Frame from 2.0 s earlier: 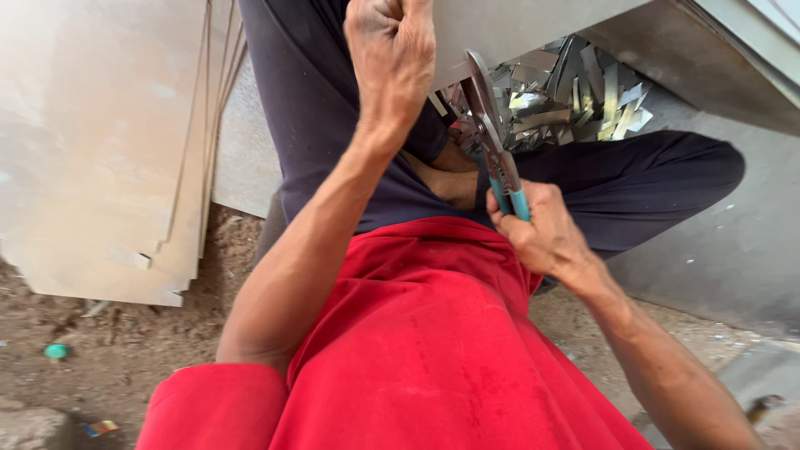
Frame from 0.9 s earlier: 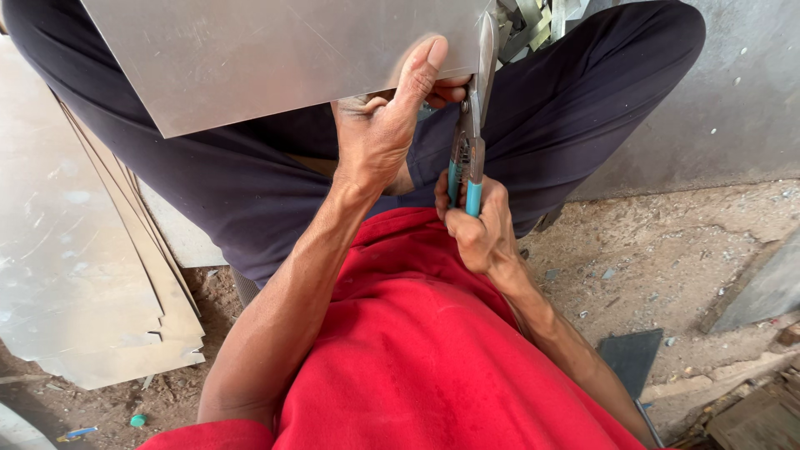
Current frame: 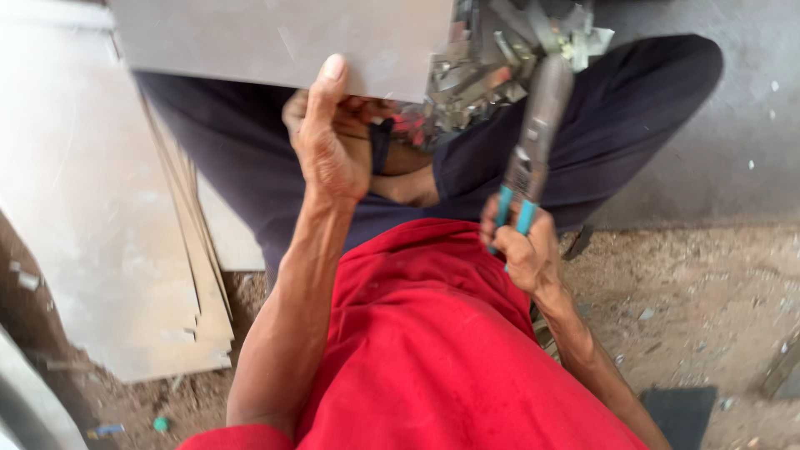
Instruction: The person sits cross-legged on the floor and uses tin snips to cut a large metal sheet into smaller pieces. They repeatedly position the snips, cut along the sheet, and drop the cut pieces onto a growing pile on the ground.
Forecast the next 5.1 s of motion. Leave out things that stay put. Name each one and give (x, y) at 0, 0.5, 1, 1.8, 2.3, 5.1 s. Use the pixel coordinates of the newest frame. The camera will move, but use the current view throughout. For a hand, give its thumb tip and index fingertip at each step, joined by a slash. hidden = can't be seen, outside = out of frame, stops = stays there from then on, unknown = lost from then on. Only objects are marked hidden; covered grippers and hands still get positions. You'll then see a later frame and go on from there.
tin snips with teal handles: (530, 156) (516, 145) (501, 151) (451, 122) (540, 177) (457, 156)
large grey metal sheet: (288, 40) (392, 50) (398, 45) (364, 38) (396, 34) hidden
left hand: (382, 74)/(389, 72) (517, 66)/(520, 56) (500, 55)/(499, 50) (350, 117)/(297, 62) (437, 123)/(418, 123) unknown
right hand: (501, 233)/(488, 215) (484, 226)/(468, 205) (463, 231)/(450, 213) (506, 171)/(487, 162) (570, 239)/(553, 218) (476, 218)/(465, 211)

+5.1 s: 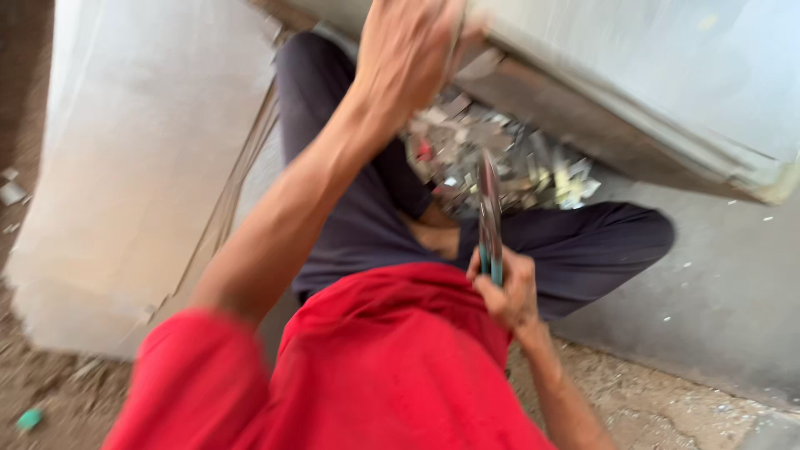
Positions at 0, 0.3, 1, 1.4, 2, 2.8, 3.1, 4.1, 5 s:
tin snips with teal handles: (490, 222) (494, 210) (491, 150) (505, 175) (511, 253) (497, 200) (529, 237) (501, 246) (462, 186)
large grey metal sheet: hidden (592, 52) (545, 44) (567, 44) (554, 110) (549, 134) (537, 128) (514, 121) (488, 107)
right hand: (485, 273)/(478, 265) (505, 261)/(494, 255) (533, 185)/(517, 182) (546, 215)/(542, 219) (511, 307)/(500, 300) (502, 255)/(498, 256) (514, 298)/(503, 279) (484, 298)/(470, 277) (475, 253)/(452, 222)

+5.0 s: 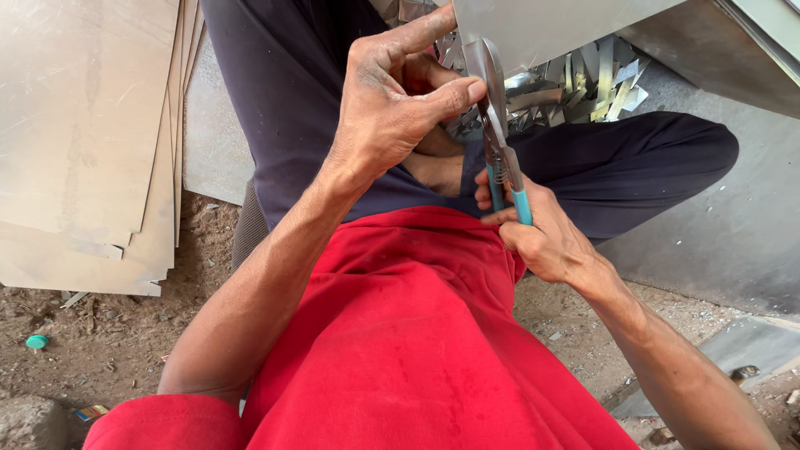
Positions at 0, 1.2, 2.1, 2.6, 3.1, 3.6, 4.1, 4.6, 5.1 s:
tin snips with teal handles: (498, 138) (569, 190) (573, 193) (581, 190) (598, 192) (535, 137) (535, 135) (550, 186) (562, 173)
large grey metal sheet: (550, 25) outside outside outside outside (581, 4) (545, 18) (516, 21) (514, 36)
left hand: (478, 88)/(462, 6) (656, 129)/(641, 118) (624, 122)/(614, 110) (599, 96)/(583, 85) (513, 2)/(515, 8) (510, 52)/(504, 3) outside/(456, 17) (592, 86)/(586, 92) (597, 106)/(593, 98)
right hand: (511, 231)/(481, 183) (520, 244)/(516, 198) (560, 238)/(559, 231) (552, 250)/(542, 245) (549, 248)/(540, 237) (534, 223)/(514, 196) (538, 209)/(529, 204) (521, 250)/(506, 200) (520, 238)/(514, 192)

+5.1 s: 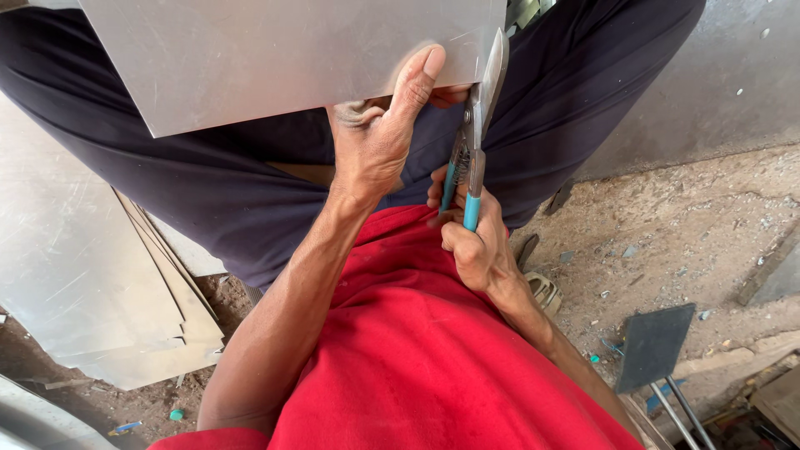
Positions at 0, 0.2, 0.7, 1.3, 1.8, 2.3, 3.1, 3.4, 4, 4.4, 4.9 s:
tin snips with teal handles: (472, 138) (475, 134) (474, 125) (467, 170) (429, 108) (426, 86) (428, 123) (442, 137) (485, 173) (506, 178) (521, 156)
large grey metal sheet: (294, 56) (297, 59) (299, 58) (311, 7) outside outside (387, 2) outside outside outside outside
left hand: (435, 70)/(438, 54) (439, 70)/(436, 50) (435, 83)/(440, 71) (303, 72)/(285, 59) (275, 105)/(223, 36) (272, 109)/(219, 46) (329, 90)/(289, 31) (327, 102)/(302, 38) (344, 82)/(314, 19) (355, 86)/(357, 62) (524, 71)/(532, 66)
right hand: (451, 233)/(434, 180) (450, 225)/(438, 203) (449, 213)/(434, 191) (488, 223)/(480, 212) (496, 192)/(443, 154) (487, 157)/(474, 145) (453, 213)/(441, 195) (470, 228)/(450, 200) (493, 246)/(473, 237) (503, 248)/(487, 240) (488, 244)/(470, 199)

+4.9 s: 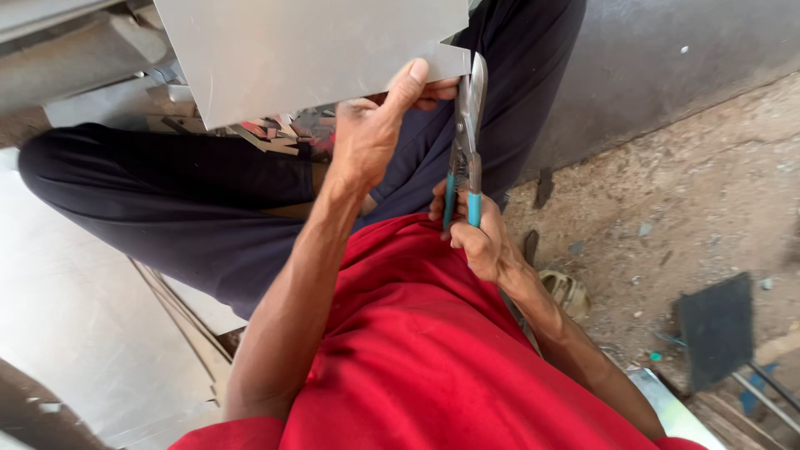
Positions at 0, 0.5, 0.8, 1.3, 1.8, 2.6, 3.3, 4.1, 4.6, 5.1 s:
tin snips with teal handles: (466, 148) (469, 143) (455, 155) (467, 150) (357, 179) (386, 168) (284, 329) (308, 286) stops
large grey metal sheet: (312, 53) (319, 69) (329, 78) (350, 50) (431, 35) (239, 102) (75, 336) stops
left hand: (422, 74)/(438, 71) (423, 77)/(431, 72) (426, 78)/(427, 70) (317, 82)/(319, 75) (292, 136)/(273, 122) (71, 232)/(100, 231) outside outside outside outside
right hand: (460, 230)/(438, 197) (457, 217)/(447, 216) (452, 230)/(437, 208) (464, 228)/(447, 215) (413, 245)/(388, 227) (438, 222)/(418, 214) (342, 307)/(347, 292) (407, 267)/(399, 225) (420, 247)/(414, 212) (465, 227)/(469, 195)

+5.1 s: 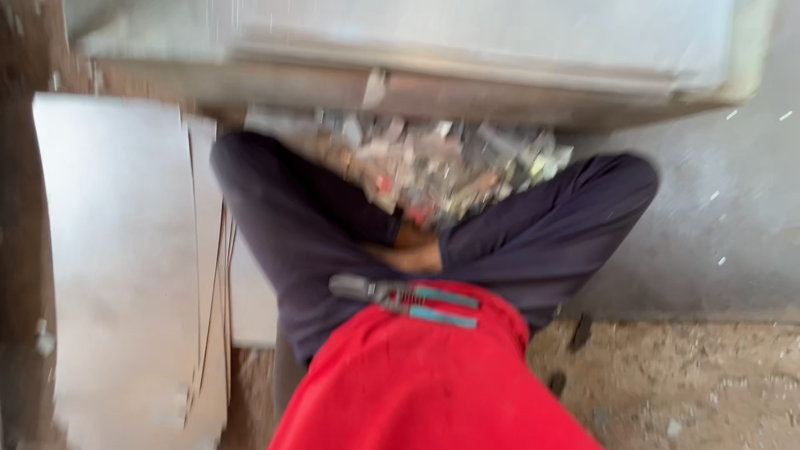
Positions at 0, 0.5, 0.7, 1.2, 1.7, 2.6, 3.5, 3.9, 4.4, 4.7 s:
tin snips with teal handles: (400, 299) (409, 311) (410, 303) (480, 201) (384, 213) (452, 224) (450, 210) (457, 211) (485, 233) (474, 230)
large grey metal sheet: (500, 31) (518, 23) (543, 45) (466, 98) (438, 123) (344, 145) (339, 170) (316, 150) (318, 149) (385, 157)
left hand: (255, 31)/(226, 7) (367, 47)/outside (363, 111)/(353, 93) (353, 166)/(360, 166) (361, 162)/(361, 141) (401, 162)/(415, 183) (435, 178)/(440, 176) (406, 165)/(408, 165) (396, 187)/(392, 183) (469, 171)/(474, 168)
right hand: (513, 308)/(521, 288) (446, 335)/(464, 309) (445, 322)/(465, 308) (478, 276)/(467, 264) (429, 298)/(413, 282) (453, 306)/(441, 282) (441, 296)/(432, 275) (480, 278)/(486, 273) (467, 306)/(457, 295) (441, 299)/(431, 276)

